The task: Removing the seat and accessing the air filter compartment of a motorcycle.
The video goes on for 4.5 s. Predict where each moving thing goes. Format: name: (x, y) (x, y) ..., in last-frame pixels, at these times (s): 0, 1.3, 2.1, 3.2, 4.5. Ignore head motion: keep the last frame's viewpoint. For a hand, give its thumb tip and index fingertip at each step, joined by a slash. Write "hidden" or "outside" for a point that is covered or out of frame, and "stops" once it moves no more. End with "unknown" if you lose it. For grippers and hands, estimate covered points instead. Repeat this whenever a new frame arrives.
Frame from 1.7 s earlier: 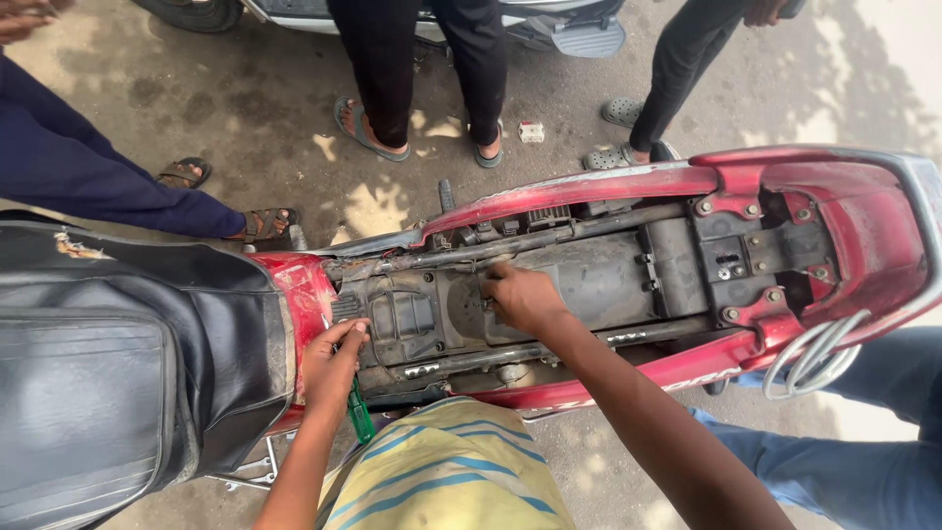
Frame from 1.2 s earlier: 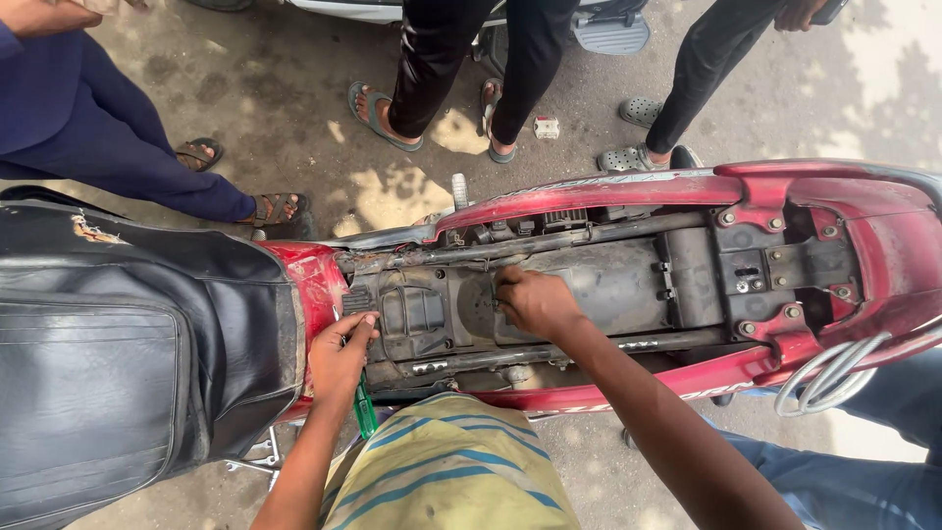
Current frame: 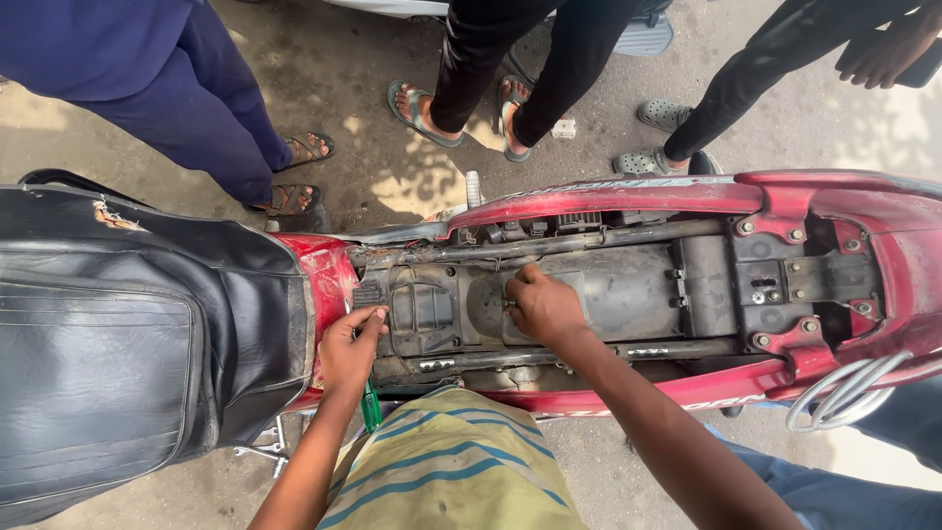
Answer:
green-handled screwdriver: (365, 383) (360, 370) (368, 386) (339, 391) (400, 362)
left hand: (381, 314)/(384, 308) (384, 315)/(388, 307) (386, 324)/(388, 317) (354, 368)/(354, 360) (388, 314)/(403, 307)
right hand: (515, 311)/(513, 297) (522, 311)/(522, 289) (531, 316)/(526, 304) outside (418, 395)/(434, 363)

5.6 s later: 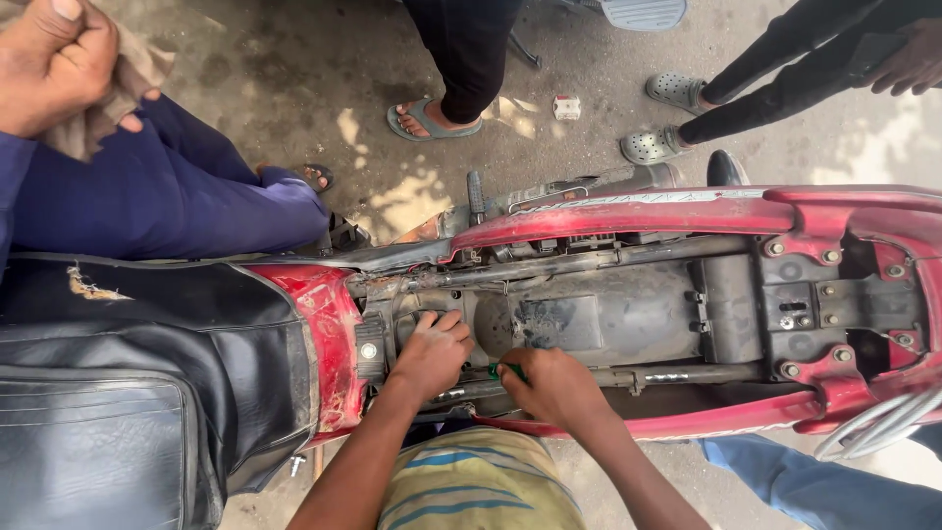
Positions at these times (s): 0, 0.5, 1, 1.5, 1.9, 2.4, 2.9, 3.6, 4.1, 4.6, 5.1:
green-handled screwdriver: (497, 370) (532, 397) (575, 406) (586, 413) (604, 395) (566, 376) (563, 376) (569, 405) (509, 354) (389, 326) (418, 314)
black plastic air intake cover: (464, 327) (464, 327) (464, 327) (464, 327) (464, 327) (464, 327) (464, 327) (464, 327) (464, 327) (464, 327) (444, 320)
left hand: (457, 360)/(463, 352) (456, 356)/(460, 348) (455, 341)/(455, 338) (447, 331)/(448, 330) (452, 333)/(452, 330) (453, 332)/(451, 330) (454, 330)/(453, 328) (457, 370)/(451, 367) (443, 379)/(426, 378) (407, 331)/(406, 331) (453, 333)/(405, 311)
right hand: (504, 368)/(504, 364) (544, 410)/(542, 405) (587, 430)/(581, 416) (601, 443)/(596, 423) (618, 423)/(612, 402) (585, 373)/(575, 377) (589, 375)/(569, 392) (606, 436)/(575, 428) (541, 389)/(518, 370) (497, 327)/(506, 310) (471, 320)/(489, 317)

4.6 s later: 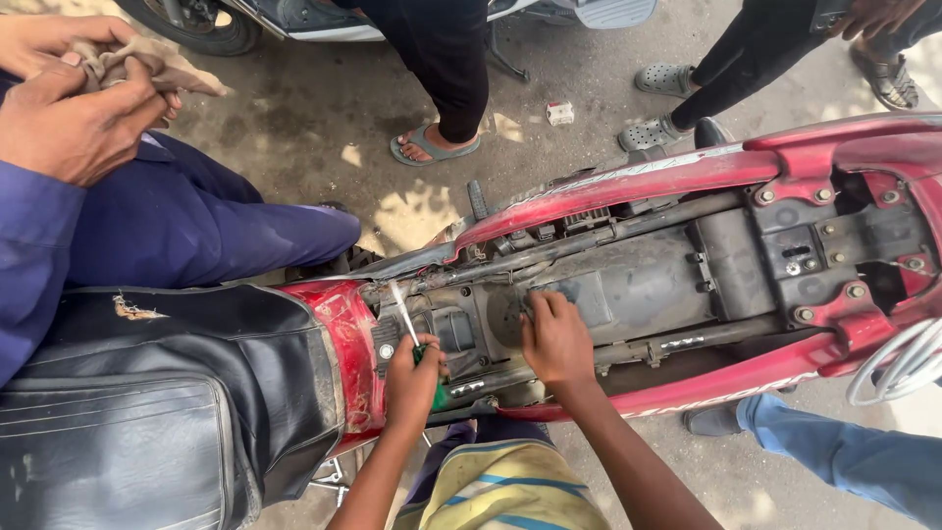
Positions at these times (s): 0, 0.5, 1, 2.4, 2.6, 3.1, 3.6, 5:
green-handled screwdriver: (417, 344) (440, 326) (438, 335) (458, 331) (461, 351) (450, 361) (410, 412) (468, 438)
black plastic air intake cover: (469, 327) (468, 327) (469, 330) (480, 339) (484, 353) (479, 368) (479, 386) (679, 310)
left hand: (434, 345)/(435, 345) (479, 336)/(429, 326) (469, 348)/(429, 337) (476, 369)/(459, 317) (480, 380)/(465, 325) (479, 394)/(461, 336) (448, 437)/(420, 381) (481, 436)/(480, 423)
right hand: (515, 320)/(521, 300) (497, 318)/(515, 310) (490, 313)/(514, 308) (509, 293)/(517, 298) (513, 309)/(526, 316) (512, 323)/(526, 334) (524, 361)/(536, 374) (787, 298)/(800, 277)

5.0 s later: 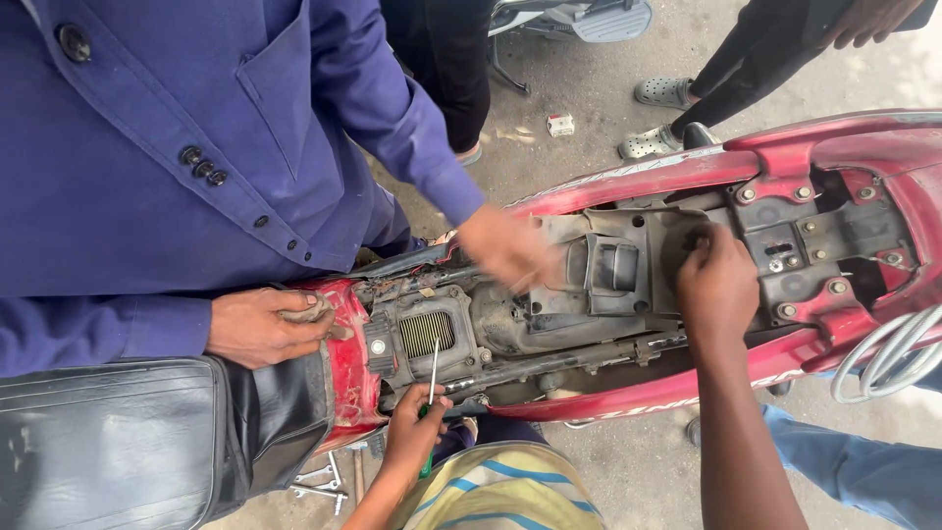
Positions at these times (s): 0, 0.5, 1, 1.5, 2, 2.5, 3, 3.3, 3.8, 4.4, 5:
green-handled screwdriver: (430, 405) (470, 416) (480, 394) (480, 376) (470, 368) (468, 368) (466, 367) (465, 367) (464, 360) (464, 352) (460, 351)
black plastic air intake cover: (618, 271) (602, 257) stops
left hand: (442, 402)/(441, 391) (463, 393)/(467, 391) (476, 384)/(484, 397) (464, 388)/(482, 384) (463, 380)/(480, 380) (468, 384)/(489, 383) (450, 381)/(480, 377) (453, 378)/(479, 377) (460, 384)/(466, 380) (459, 355)/(467, 356) (455, 354)/(460, 330)
right hand: (701, 243)/(710, 226) (474, 418)/(480, 412) (478, 407)/(495, 409) (484, 364)/(501, 383) (469, 359)/(488, 375) (487, 367)/(497, 374) (462, 376)/(476, 375) (474, 385)/(485, 370) (475, 374)/(476, 367) (431, 373)/(454, 353) (454, 374)/(440, 335)

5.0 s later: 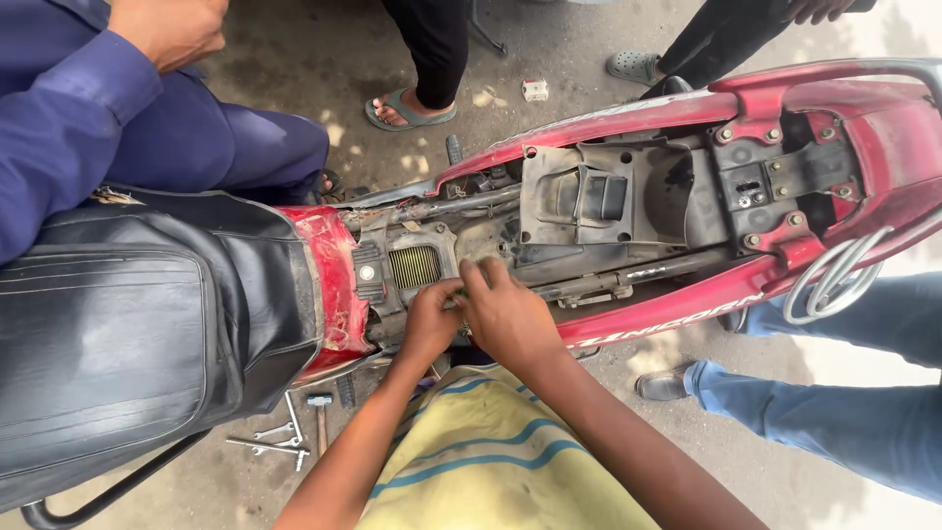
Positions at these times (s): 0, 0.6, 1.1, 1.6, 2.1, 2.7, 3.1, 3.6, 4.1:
green-handled screwdriver: (474, 299) (472, 296) (478, 288) (482, 287) (487, 286) (488, 282) (491, 279) (483, 280) (482, 286)
right hand: (474, 314)/(463, 276) (486, 314)/(485, 289) (488, 296)/(492, 276) (492, 302)/(494, 278) (495, 303)/(495, 277) (497, 292)/(488, 273) (499, 289)/(495, 262) (496, 299)/(490, 280) (495, 297)/(491, 271)

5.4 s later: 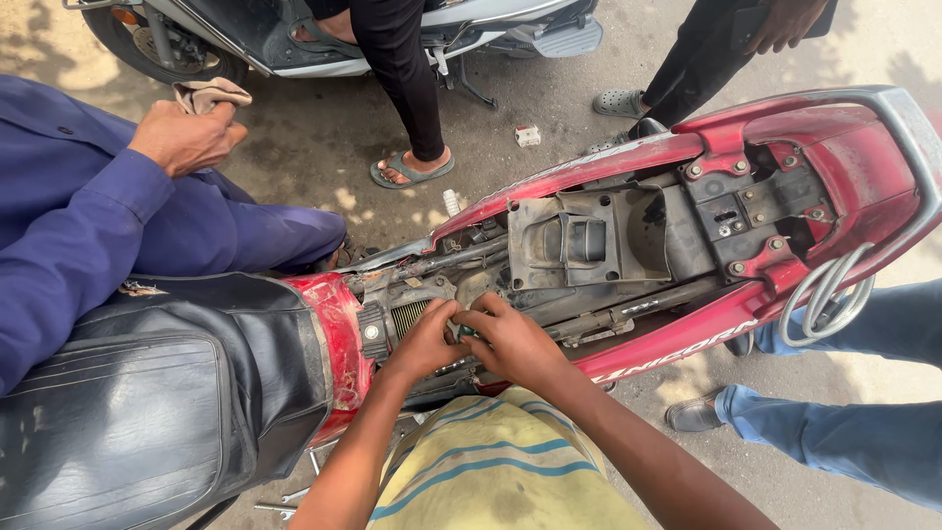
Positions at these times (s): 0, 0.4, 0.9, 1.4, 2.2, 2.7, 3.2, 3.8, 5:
green-handled screwdriver: (464, 331) (458, 334) (465, 332) (464, 325) (464, 335) (481, 326) (466, 277) (441, 270) (453, 258)
left hand: (468, 348)/(464, 319) (464, 350)/(463, 321) (465, 351)/(459, 321) (466, 349)/(459, 323) (469, 351)/(469, 325) (470, 355)/(459, 342) (463, 354)/(457, 349) (466, 362)/(465, 359) (470, 332)/(468, 329)
right hand: (469, 350)/(455, 317) (465, 348)/(452, 312) (462, 346)/(452, 319) (458, 343)/(452, 321) (466, 347)/(452, 325) (487, 340)/(477, 329) (484, 285)/(476, 272) (460, 273)/(452, 264) (451, 270)/(473, 266)

